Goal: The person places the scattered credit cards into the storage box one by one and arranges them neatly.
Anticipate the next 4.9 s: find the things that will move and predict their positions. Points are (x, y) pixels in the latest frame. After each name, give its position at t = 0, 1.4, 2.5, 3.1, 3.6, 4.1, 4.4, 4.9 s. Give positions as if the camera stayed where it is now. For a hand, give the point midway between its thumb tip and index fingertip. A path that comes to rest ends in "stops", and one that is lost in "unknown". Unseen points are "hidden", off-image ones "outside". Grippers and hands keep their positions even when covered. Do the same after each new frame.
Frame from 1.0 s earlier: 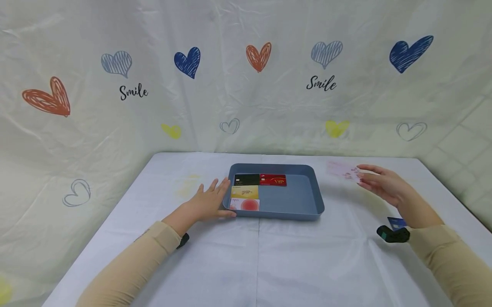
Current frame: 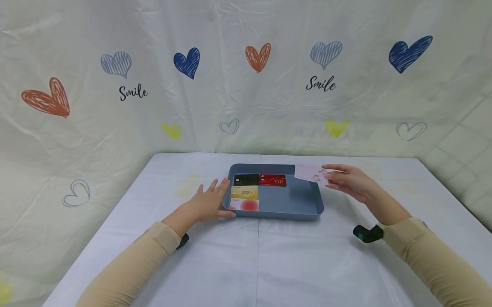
pale pink floral card: (312, 174) (275, 184) (273, 191) stops
right hand: (329, 172) (292, 181) (288, 187) (287, 192) stops

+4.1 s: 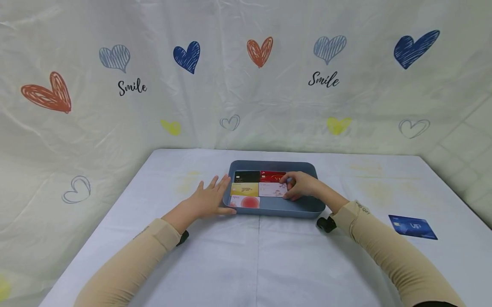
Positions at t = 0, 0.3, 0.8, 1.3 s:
right hand: (289, 191) (289, 191) (291, 189) (301, 182)

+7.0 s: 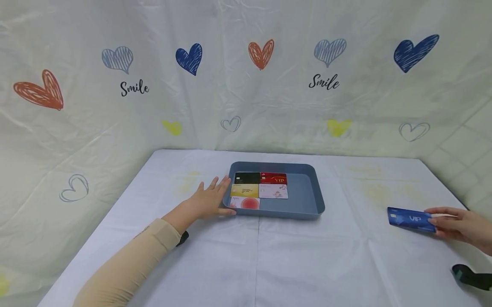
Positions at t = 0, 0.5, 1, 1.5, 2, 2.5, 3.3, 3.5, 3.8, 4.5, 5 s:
blue VIP card: hidden hidden (392, 186) (365, 179) (339, 178) (315, 177) (283, 188) (281, 187) (277, 193) (276, 203) (277, 205)

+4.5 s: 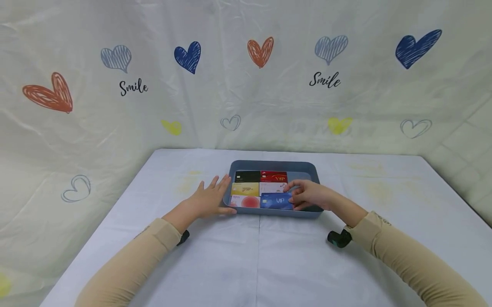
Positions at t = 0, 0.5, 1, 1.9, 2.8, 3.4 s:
right hand: (293, 196) (292, 204) stops

